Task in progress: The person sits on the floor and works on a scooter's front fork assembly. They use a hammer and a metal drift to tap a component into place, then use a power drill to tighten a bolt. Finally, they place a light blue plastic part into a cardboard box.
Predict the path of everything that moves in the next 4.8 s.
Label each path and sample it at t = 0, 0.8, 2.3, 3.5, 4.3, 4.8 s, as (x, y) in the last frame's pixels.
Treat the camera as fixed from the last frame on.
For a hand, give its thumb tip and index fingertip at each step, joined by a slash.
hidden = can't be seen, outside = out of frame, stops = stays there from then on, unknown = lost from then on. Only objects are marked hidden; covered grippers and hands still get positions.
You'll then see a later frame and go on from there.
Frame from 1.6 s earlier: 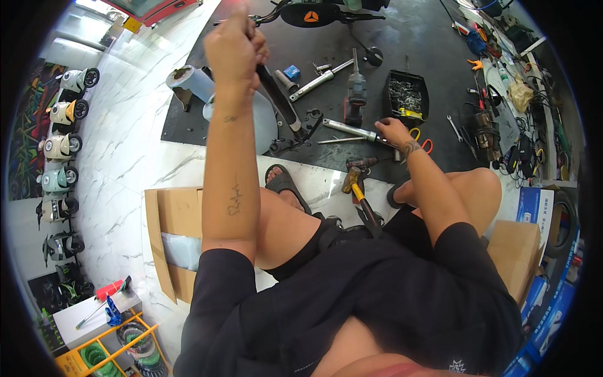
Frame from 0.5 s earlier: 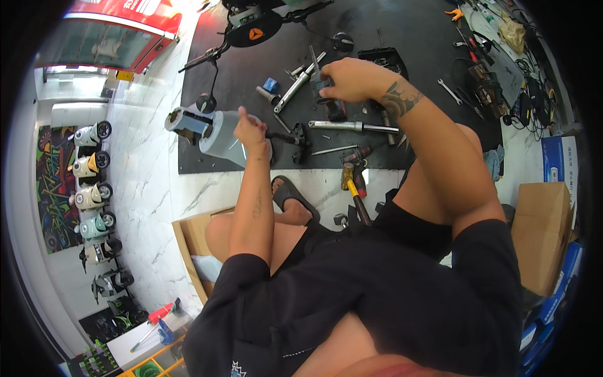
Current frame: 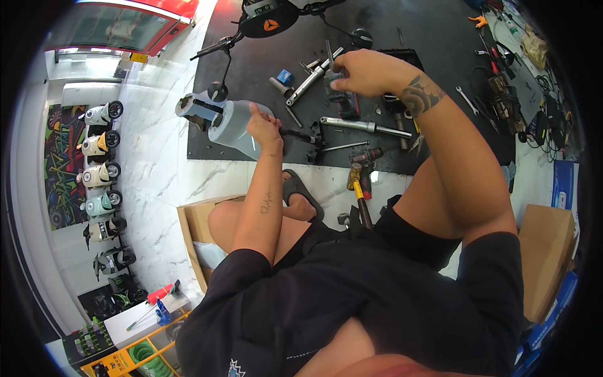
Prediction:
black fork steering stem: (298, 135) (311, 132) (502, 151) hidden hidden hidden
left hand: (248, 105)/(263, 120) (287, 100)/(292, 116) (212, 153)/(211, 150) (400, 227)/(430, 211) (378, 243)/(407, 229) (372, 251)/(404, 237)
right hand: (335, 86)/(341, 73) (339, 103)/(342, 89) (504, 141)/(501, 146) (519, 115)/(515, 121) (377, 120)/(381, 105) (371, 117)/(372, 101)

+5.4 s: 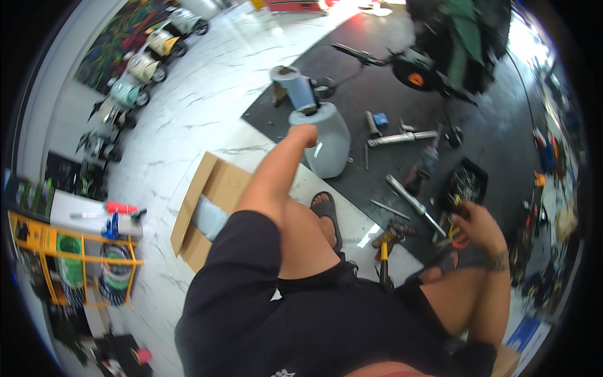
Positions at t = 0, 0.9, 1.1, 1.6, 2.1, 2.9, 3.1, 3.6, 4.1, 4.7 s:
light blue plastic front fender: (326, 141) (330, 142) (328, 139) (315, 124) (303, 111) (206, 159) (215, 122) (377, 43) (452, 81) (540, 167)
brown cardboard box with white label: (506, 361) (506, 361) (506, 361) (506, 361) (506, 361) (506, 361) (506, 361) outside outside outside
left hand: (310, 144)/(309, 140) (318, 128)/(318, 120) (323, 123)/(319, 116) (314, 108)/(304, 98) (286, 99)/(274, 87) (174, 149)/(170, 132) (172, 115)/(167, 99) (293, 6)/outside (400, 13)/outside unknown
right hand: (455, 219)/(459, 210) (464, 213)/(467, 209) (463, 212)/(467, 209) (459, 206)/(463, 201) (462, 208)/(465, 203) (465, 205)/(472, 190) (514, 258)/(519, 254) outside outside (458, 375)/outside

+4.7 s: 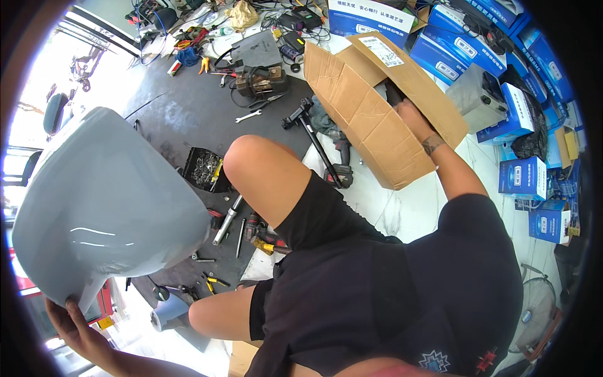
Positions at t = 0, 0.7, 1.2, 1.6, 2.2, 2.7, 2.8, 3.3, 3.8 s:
light blue plastic front fender: (106, 203) (149, 223) (165, 247) (205, 89) (383, 95) (379, 119) (381, 124) (368, 134) (368, 142)
brown cardboard box with white label: (384, 108) (396, 161) (395, 150) (427, 179) (413, 163) (384, 134) (378, 131) (345, 116) (355, 121)
left hand: (64, 301)/(50, 288) (113, 278)/(100, 270) (131, 317)/(113, 304) (63, 287)/(60, 249) (358, 118)/(326, 80) (385, 185)/(384, 168) (382, 195)/(384, 188) (365, 211)/(366, 205) (366, 215)/(365, 209)
right hand: (387, 115)/(396, 121) (411, 208)/(413, 199) (378, 137)/(383, 129) (365, 90)/(370, 76) (386, 82)/(370, 78) (414, 91)/(398, 99) (414, 86)/(397, 92) (370, 53)/(362, 60) (380, 33)/(363, 37)

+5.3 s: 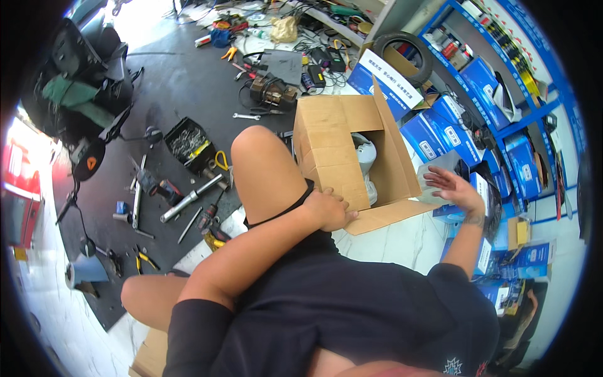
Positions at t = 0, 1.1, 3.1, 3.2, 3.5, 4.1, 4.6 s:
left hand: (355, 215)/(342, 204) (164, 185)/(164, 172) (171, 195)/(169, 188) (171, 195)/(169, 187) (171, 198)/(168, 189) stops
right hand: (440, 192)/(430, 168) (346, 153)/(358, 156) (355, 157)/(363, 153) (355, 157)/(363, 152) (354, 163)/(361, 153) (351, 161)/(361, 157) (350, 153)/(360, 152)

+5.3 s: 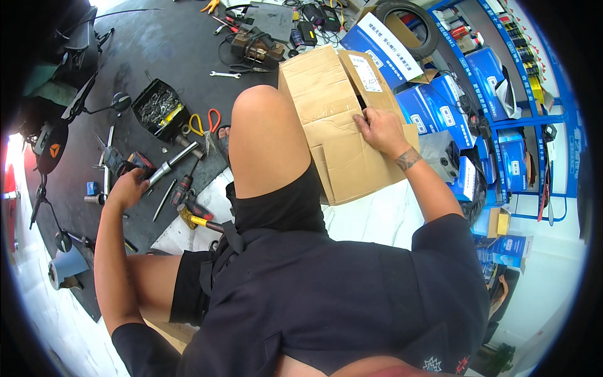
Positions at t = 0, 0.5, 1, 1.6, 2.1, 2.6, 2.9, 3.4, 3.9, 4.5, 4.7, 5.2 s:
brown cardboard box with white label: (344, 124) (369, 120) (388, 132) (388, 130) (387, 130) (384, 129) (386, 127) (393, 113) (389, 110) (385, 90) stops
left hand: (147, 184)/(142, 173) (147, 183)/(143, 172) (144, 186)/(141, 177) (140, 190)/(137, 182) (80, 205)/(77, 199) (96, 212)/(97, 213) (96, 216)/(97, 215) (105, 244)/(102, 243) (123, 234)/(118, 227) (107, 217)/(103, 212) (108, 226)/(103, 221) (95, 221)/(93, 220)
right hand: (356, 117)/(369, 121) (394, 112)/(404, 119) (396, 116)/(398, 127) (388, 118)/(388, 129) (385, 115)/(387, 128) (387, 114)/(389, 127) (398, 106)/(400, 116) (392, 100)/(402, 100) (373, 83)/(380, 88) (135, 131)/(135, 115) (152, 150)/(152, 133) (112, 140)/(111, 127)

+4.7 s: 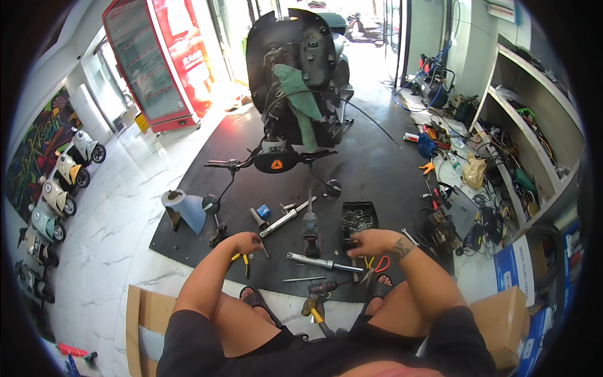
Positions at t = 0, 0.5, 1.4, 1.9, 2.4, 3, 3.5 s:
left hand: (261, 248)/(258, 241) (256, 235)/(253, 231) (260, 239)/(255, 237) (247, 243)/(243, 237) (247, 242)/(243, 239) (250, 242)/(246, 237) (252, 218)/(251, 210)
right hand: (352, 254)/(356, 243) (338, 223)/(339, 212) (340, 217)/(339, 209) (338, 219)/(339, 211) (339, 225)/(340, 214) (336, 228)/(339, 218) (333, 228)/(336, 218)

